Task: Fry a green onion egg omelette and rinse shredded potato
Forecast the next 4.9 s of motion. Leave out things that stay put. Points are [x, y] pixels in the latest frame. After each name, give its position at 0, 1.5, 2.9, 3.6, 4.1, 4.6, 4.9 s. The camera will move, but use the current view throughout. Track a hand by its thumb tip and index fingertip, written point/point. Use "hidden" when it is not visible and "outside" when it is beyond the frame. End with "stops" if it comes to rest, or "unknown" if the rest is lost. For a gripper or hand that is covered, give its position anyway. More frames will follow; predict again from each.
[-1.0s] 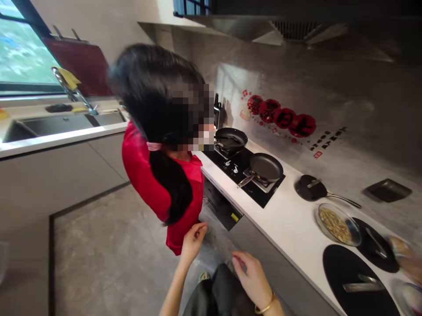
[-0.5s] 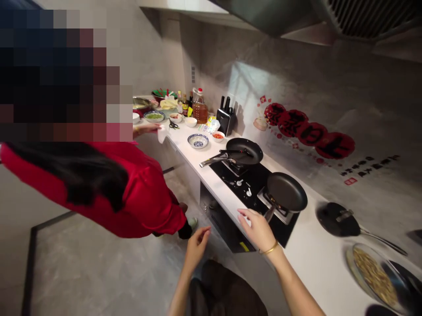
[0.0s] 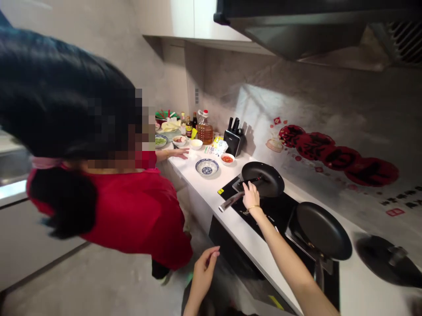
black spatula: [255, 183] [255, 183] [212, 170] [205, 169] [202, 165] [199, 166] [205, 165]
white paper tissue: [193, 157] [193, 157] [195, 157] [198, 148] [196, 151] [199, 155] [193, 162]
left hand: [217, 252]/[220, 247] [210, 230]/[215, 230] [193, 153]/[194, 154] [196, 144]/[199, 144] [194, 145]/[196, 146] [196, 145]/[198, 147] [192, 151]/[193, 152]
right hand: [248, 192]/[244, 184] [278, 196]/[276, 194] [206, 170]/[211, 169] [201, 165]/[205, 164] [195, 165]/[199, 162] [196, 168]/[200, 169] [201, 179]/[204, 176]

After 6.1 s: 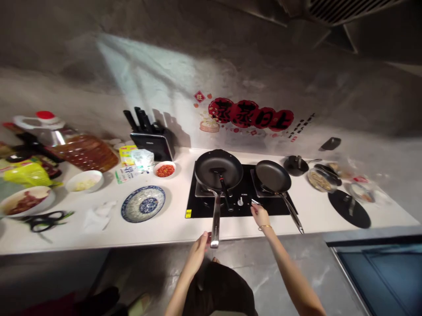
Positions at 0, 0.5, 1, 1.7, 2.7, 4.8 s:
black spatula: [224, 186] [223, 185] [228, 184] [242, 187] [300, 196] hidden
left hand: [207, 232]/[212, 234] [214, 231]/[221, 235] [215, 233]/[221, 236] [208, 236]/[211, 234] [250, 206]/[246, 209] [21, 238]/[19, 229]
right hand: [252, 208]/[250, 205] [223, 200]/[229, 195] [235, 200]/[239, 193] [251, 206]/[252, 200] [322, 217]/[317, 214] unknown

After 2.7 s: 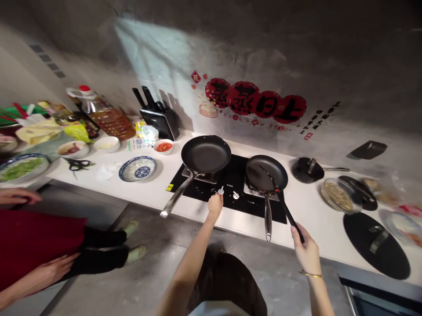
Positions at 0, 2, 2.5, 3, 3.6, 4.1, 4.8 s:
black spatula: [281, 198] hidden [103, 155] [143, 160] [155, 185] [158, 184] [127, 169]
left hand: [222, 195]/[219, 197] [34, 163]/[36, 158] [26, 163]/[17, 166] unknown

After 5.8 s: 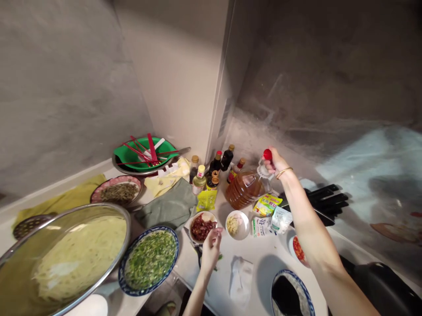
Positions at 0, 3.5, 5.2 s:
large oil jug with red cap: [247, 186] outside outside
right hand: [269, 143]/[264, 157] outside unknown

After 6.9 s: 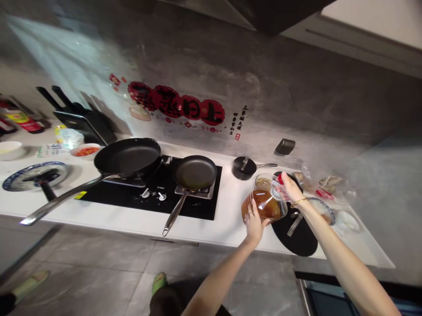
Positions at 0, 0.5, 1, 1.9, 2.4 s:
left hand: [270, 219]/[253, 198] [267, 216]/[253, 194] [187, 217]/[181, 210] [174, 204]/[173, 214] [176, 212]/[174, 220]
right hand: [282, 172]/[276, 181] [279, 186]/[276, 180] stops

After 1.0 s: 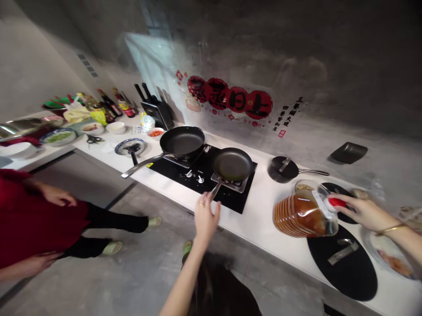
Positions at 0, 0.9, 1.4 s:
left hand: [222, 204]/[216, 196] [212, 189]/[210, 197] [212, 197]/[209, 203]

